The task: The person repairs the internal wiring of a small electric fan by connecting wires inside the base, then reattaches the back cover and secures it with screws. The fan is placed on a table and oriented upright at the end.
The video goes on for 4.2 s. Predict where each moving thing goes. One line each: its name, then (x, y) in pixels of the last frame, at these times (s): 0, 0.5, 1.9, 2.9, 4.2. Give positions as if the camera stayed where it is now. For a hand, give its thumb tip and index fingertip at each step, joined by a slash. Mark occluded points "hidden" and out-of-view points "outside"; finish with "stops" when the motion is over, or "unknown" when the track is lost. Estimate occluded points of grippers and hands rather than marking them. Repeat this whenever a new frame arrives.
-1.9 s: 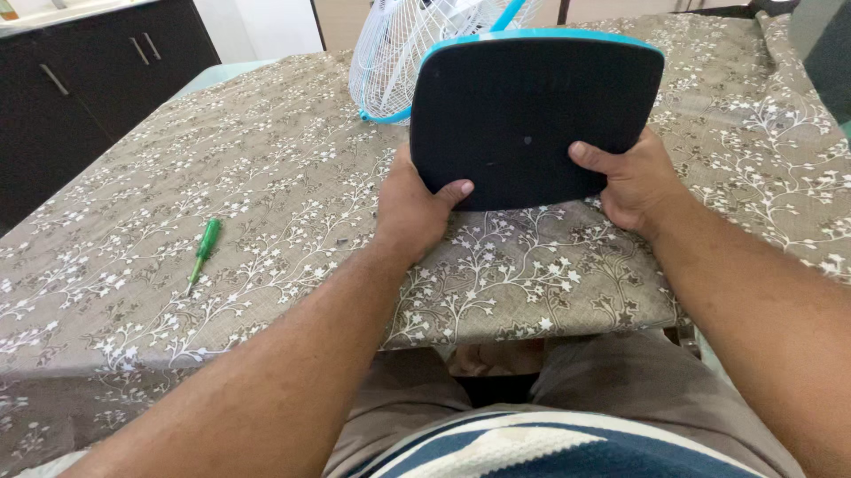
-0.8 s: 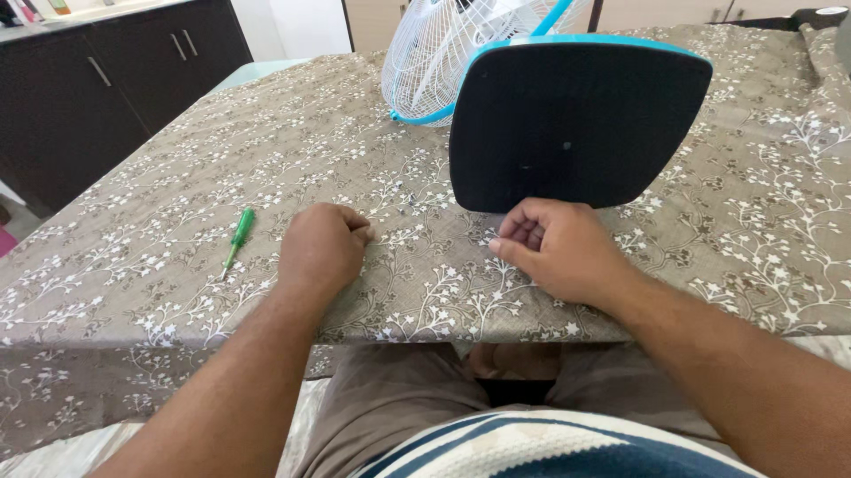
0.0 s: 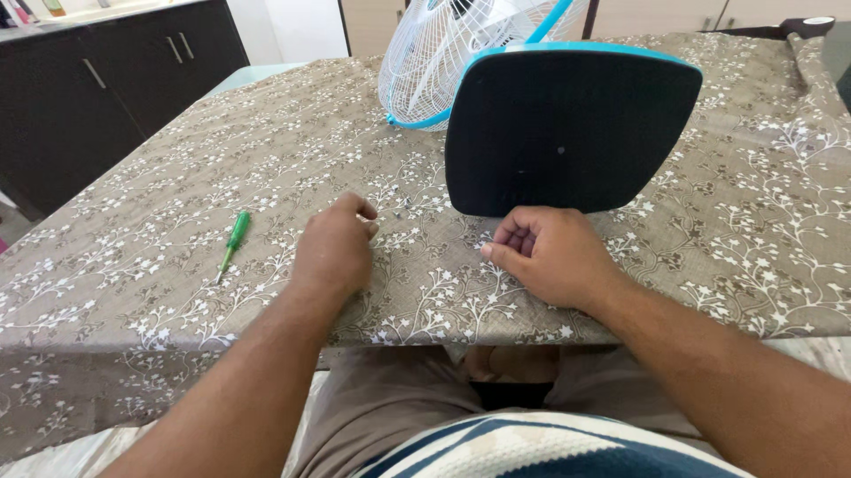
green screwdriver: (234, 242) (234, 242) (234, 242) (234, 242) (280, 204)
small silver screw: hidden (500, 232) (462, 205) stops
left hand: (373, 228)/(367, 218) (502, 220)/(484, 221) (453, 205)/(455, 175) (450, 208)/(454, 179) (278, 214)/(276, 208)
right hand: (486, 253)/(502, 251) (499, 239)/(511, 226) (464, 203)/(471, 207) (463, 208)/(474, 214) (478, 187)/(476, 208)

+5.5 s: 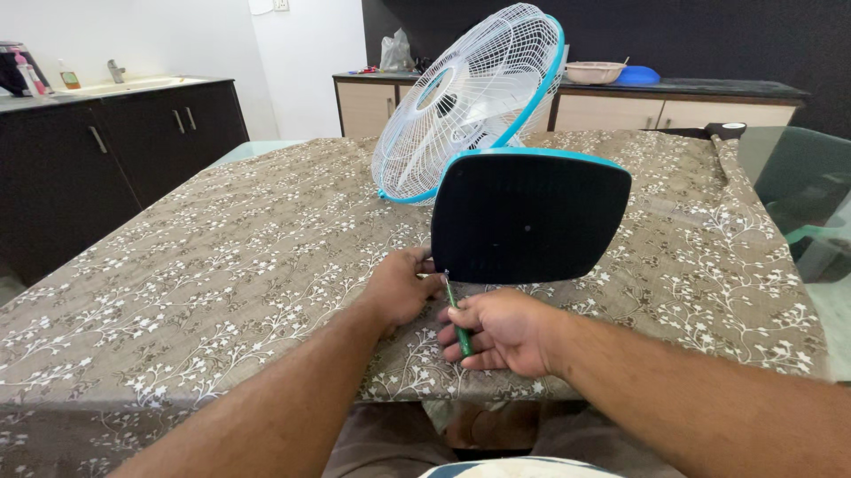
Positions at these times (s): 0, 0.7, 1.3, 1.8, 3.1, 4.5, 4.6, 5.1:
green screwdriver: (457, 323) (457, 321) (461, 316) (457, 318) (469, 308) (467, 301) (471, 301) (464, 287)
left hand: (443, 283)/(450, 257) (444, 281)/(449, 267) (445, 280)/(446, 276) (444, 278)/(444, 274) (443, 276)/(441, 269) (444, 276)/(443, 273) stops
right hand: (454, 308)/(444, 321) (457, 305)/(443, 319) (462, 302)/(449, 316) (459, 304)/(444, 318) (472, 283)/(463, 296) (468, 288)/(459, 300) (468, 280)/(464, 298) (462, 289)/(460, 303)

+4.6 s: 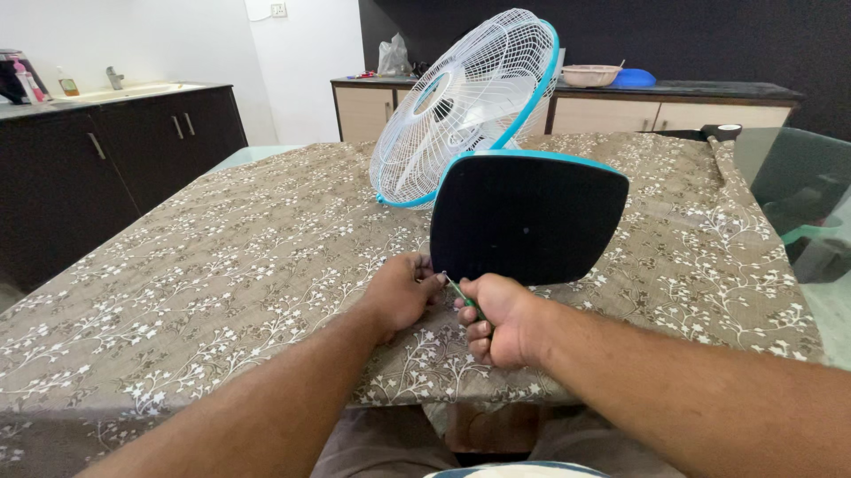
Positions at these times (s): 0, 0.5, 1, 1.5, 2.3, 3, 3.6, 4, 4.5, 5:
green screwdriver: (471, 305) (464, 291) (463, 302) (460, 295) (458, 299) (452, 286) (462, 299) (469, 309) (509, 290) (516, 289)
left hand: (442, 280)/(442, 280) (447, 280)/(446, 283) (445, 279)/(444, 279) (446, 278)/(445, 280) (444, 280)/(442, 278) (444, 283)/(443, 275) (444, 284)/(444, 277) (441, 294)/(447, 278) (396, 264)/(394, 238) (386, 288)/(382, 278)
right hand: (468, 284)/(464, 302) (462, 293)/(460, 307) (465, 288)/(458, 300) (469, 294)/(461, 301) (454, 288)/(452, 290) (458, 296)/(451, 289) (453, 292)/(448, 295) (462, 281)/(455, 293) (491, 303)/(518, 307) (501, 306)/(526, 311)

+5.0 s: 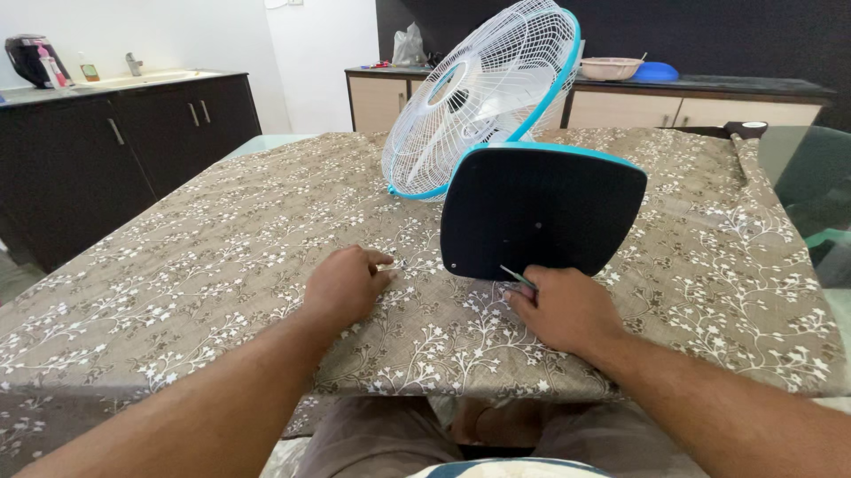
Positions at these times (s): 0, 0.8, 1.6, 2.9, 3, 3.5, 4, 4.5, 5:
green screwdriver: (525, 281) (522, 253) (516, 158) (482, 215) (477, 226) (484, 219) (481, 216) (483, 210) (481, 200)
small silver screw: hidden (442, 238) (480, 164) (468, 164) stops
left hand: (395, 276)/(391, 267) (443, 229)/(435, 246) (456, 158)/(439, 143) (464, 169)/(470, 160) (460, 170)/(466, 161) (461, 171)/(467, 159) (464, 167)/(469, 158) (462, 172)/(468, 159) (459, 178)/(468, 162)
right hand: (510, 298)/(535, 303) (492, 266)/(487, 241) (487, 167)/(490, 167) (466, 199)/(461, 209) (465, 196)/(450, 206) (470, 195)/(460, 203) (477, 185)/(468, 196) (474, 178)/(469, 186) (466, 194)/(461, 177)

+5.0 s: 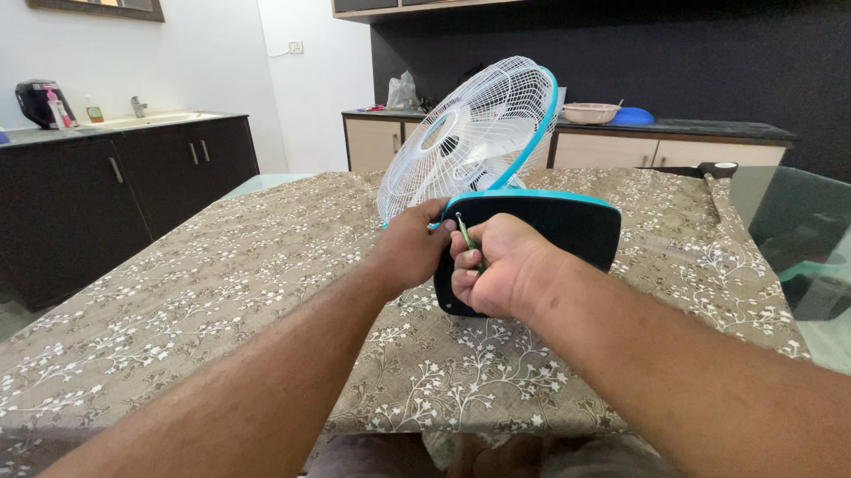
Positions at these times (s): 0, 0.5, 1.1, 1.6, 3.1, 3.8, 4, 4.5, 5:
green screwdriver: (472, 246) (466, 259) (467, 252) (466, 260) (511, 334) (510, 337) (523, 340) stops
small silver screw: hidden hidden hidden hidden hidden hidden hidden (474, 332) (503, 318)
left hand: (451, 224)/(459, 209) (453, 226)/(461, 209) (449, 226)/(459, 209) (451, 226)/(460, 212) (397, 303)/(389, 308) (390, 295)/(390, 307) (414, 303)/(414, 315) (466, 323)/(473, 332) (482, 323)/(493, 325)
right hand: (459, 239)/(454, 225) (463, 233)/(454, 240) (454, 225)/(445, 230) (459, 234)/(454, 231) (491, 336)/(502, 336) (490, 338)/(500, 334) (493, 326)/(501, 317) (479, 328)/(472, 320) (509, 313)/(510, 313)

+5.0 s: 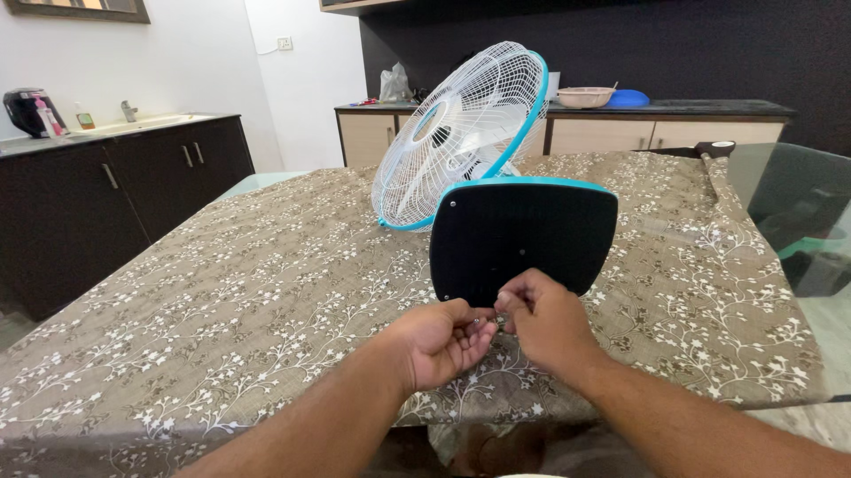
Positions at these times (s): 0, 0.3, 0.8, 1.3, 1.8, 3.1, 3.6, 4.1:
white and blue table fan with black base: (508, 190) (508, 190) (508, 189) (510, 189) (509, 189) (496, 186) (491, 189) (489, 187)
small silver screw: (499, 305) (542, 273) (616, 217) (607, 205) (609, 204) (590, 199) (590, 208) (586, 204)
left hand: (478, 311)/(489, 313) (430, 299)/(434, 293) (448, 229)/(405, 222) (458, 245)/(427, 224) (457, 245)/(434, 228) (431, 232)/(420, 226) (439, 258)/(410, 264) (477, 293)/(474, 304)
right hand: (504, 300)/(506, 300) (534, 286)/(532, 285) (619, 222)/(613, 217) (610, 209)/(612, 208) (613, 209)/(616, 207) (592, 202)/(584, 188) (588, 216)/(584, 197) (524, 338)/(516, 312)

